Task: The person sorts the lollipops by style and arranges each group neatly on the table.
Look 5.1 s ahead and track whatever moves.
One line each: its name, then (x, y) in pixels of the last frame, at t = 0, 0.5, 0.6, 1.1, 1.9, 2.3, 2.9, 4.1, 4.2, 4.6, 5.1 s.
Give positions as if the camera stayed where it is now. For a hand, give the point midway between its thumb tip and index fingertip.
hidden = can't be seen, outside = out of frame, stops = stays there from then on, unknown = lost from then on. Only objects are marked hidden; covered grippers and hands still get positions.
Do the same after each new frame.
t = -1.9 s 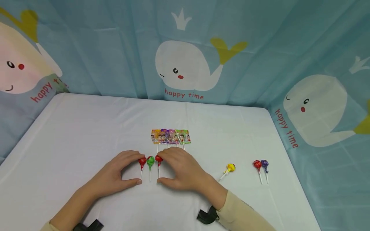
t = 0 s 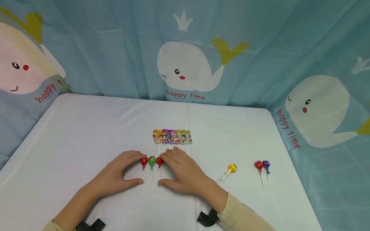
right hand: (154, 171) (156, 172) (156, 173) (160, 174) (170, 175) (177, 176) (192, 171) (218, 170) (218, 171) (221, 172) (224, 172)

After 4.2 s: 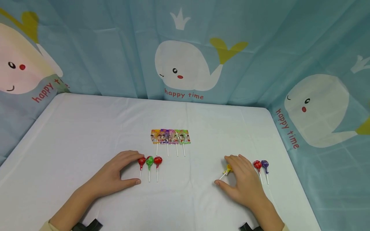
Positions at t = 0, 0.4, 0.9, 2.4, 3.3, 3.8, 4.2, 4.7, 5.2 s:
yellow round lollipop: (227, 171) (227, 171) (228, 170) (219, 169) (195, 167) (183, 167) (180, 168) (188, 168) (198, 168)
right hand: (216, 171) (219, 172) (222, 172) (211, 174) (187, 171) (174, 172) (172, 174) (180, 171) (192, 174)

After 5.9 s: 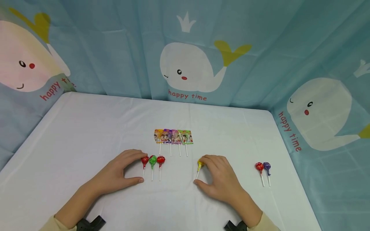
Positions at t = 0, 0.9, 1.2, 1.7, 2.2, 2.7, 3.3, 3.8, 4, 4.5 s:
yellow round lollipop: (199, 166) (182, 163) (177, 163) (171, 163) stops
right hand: (194, 173) (177, 171) (172, 171) (166, 172) (163, 171) (163, 170) (167, 171) (178, 169) (185, 169) (204, 165)

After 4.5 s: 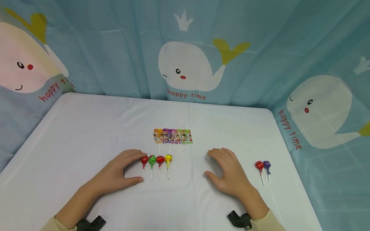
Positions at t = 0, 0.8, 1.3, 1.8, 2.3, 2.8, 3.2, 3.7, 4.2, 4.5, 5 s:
red round lollipop: (260, 168) (260, 168) (260, 168) (259, 166) (260, 166) (259, 166) (258, 165) (253, 164) (247, 159) (241, 157) (229, 153)
right hand: (203, 165) (231, 163) (247, 164) (255, 165) (257, 166) (255, 165) (253, 165) (249, 161) (242, 158) (236, 156) (224, 151)

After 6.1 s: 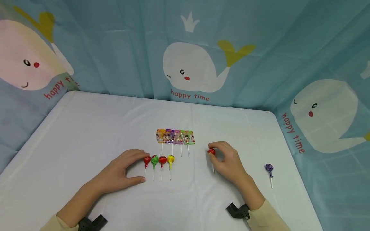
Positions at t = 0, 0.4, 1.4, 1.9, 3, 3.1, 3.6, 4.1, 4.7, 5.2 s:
red round lollipop: (212, 153) (206, 153) (189, 156) (182, 158) (178, 160) stops
right hand: (206, 151) (200, 151) (182, 154) (174, 156) (171, 157) (171, 157) (171, 157) (172, 157) (179, 158) (185, 156)

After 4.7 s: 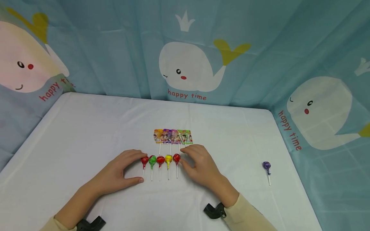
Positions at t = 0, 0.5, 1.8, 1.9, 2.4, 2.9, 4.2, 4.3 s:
right hand: (176, 157) (183, 156) (207, 157) (211, 158) (231, 159) (246, 159) (263, 166) (263, 166)

